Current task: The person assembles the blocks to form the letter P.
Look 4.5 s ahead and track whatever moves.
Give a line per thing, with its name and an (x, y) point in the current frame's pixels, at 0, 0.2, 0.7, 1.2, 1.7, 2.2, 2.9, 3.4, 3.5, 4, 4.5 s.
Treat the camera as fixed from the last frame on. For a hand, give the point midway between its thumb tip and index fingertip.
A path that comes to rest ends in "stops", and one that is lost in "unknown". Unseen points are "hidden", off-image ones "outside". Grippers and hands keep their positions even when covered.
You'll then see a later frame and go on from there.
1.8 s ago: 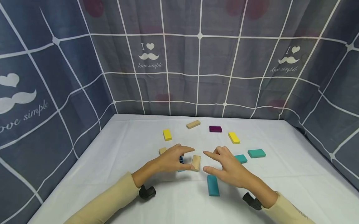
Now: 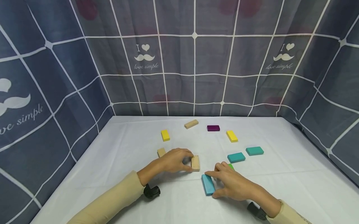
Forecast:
plain wooden block: (195, 163) (198, 164) (200, 164) stops
left hand: (192, 165) (195, 166) (198, 167) (199, 167) (199, 168) (198, 167) (195, 162) (175, 165) (175, 165) (176, 165) (179, 162)
right hand: (208, 188) (207, 188) (206, 188) (205, 187) (206, 188) (201, 180) stops

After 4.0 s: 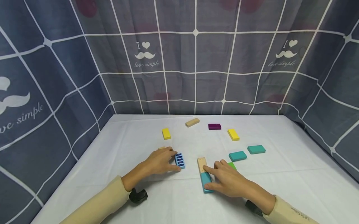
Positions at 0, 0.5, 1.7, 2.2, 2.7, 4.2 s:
blue ribbed block: (179, 161) (181, 159) (199, 151) stops
left hand: (177, 164) (180, 161) (198, 152) (198, 153) (198, 151) (163, 154)

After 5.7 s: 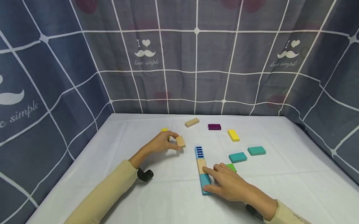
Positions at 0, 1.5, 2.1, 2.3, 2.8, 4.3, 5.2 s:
plain wooden block: (180, 142) (197, 140) stops
yellow block: (164, 131) (164, 131) (164, 131) (164, 131) (164, 131) (164, 132) (181, 129)
left hand: (179, 143) (196, 141) (196, 140) (196, 141) (184, 131) (161, 133) (178, 130)

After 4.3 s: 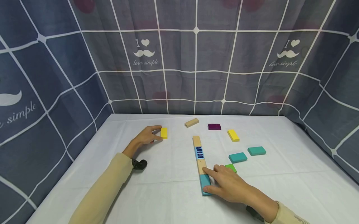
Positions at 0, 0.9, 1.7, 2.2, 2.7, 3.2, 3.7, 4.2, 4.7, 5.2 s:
yellow block: (164, 133) (181, 129) (193, 130) stops
left hand: (160, 133) (177, 130) (190, 131) stops

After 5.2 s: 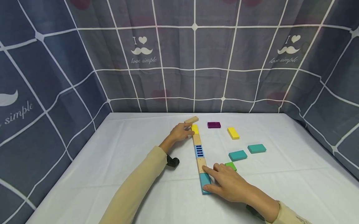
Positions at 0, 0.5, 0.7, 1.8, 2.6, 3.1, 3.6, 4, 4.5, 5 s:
narrow wooden block: (191, 120) (191, 120) (191, 120) (191, 120) (191, 120) (191, 120) (190, 121) (190, 121) (191, 122) (201, 122)
left hand: (192, 129) (193, 131) (193, 134) (200, 147) stops
right hand: (201, 180) (201, 178) (202, 175) (206, 170) (202, 136) (192, 118) (191, 120) (190, 122) (192, 122) (202, 122)

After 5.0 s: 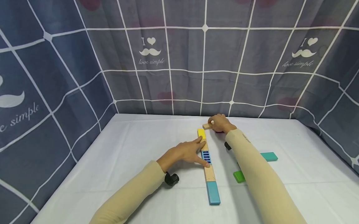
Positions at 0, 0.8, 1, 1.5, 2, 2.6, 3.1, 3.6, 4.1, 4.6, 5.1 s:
purple block: (219, 132) (219, 132) (219, 132) (222, 129) (229, 130) (225, 127) stops
yellow block: (243, 139) (243, 139) (243, 139) (243, 139) (243, 139) (243, 139) (243, 139) (243, 139) (242, 137) (243, 137) (238, 133)
right hand: (209, 126) (210, 129) (210, 127) (222, 131) (231, 132) (228, 129) (227, 129) (232, 130) (241, 138) (241, 138) (236, 135)

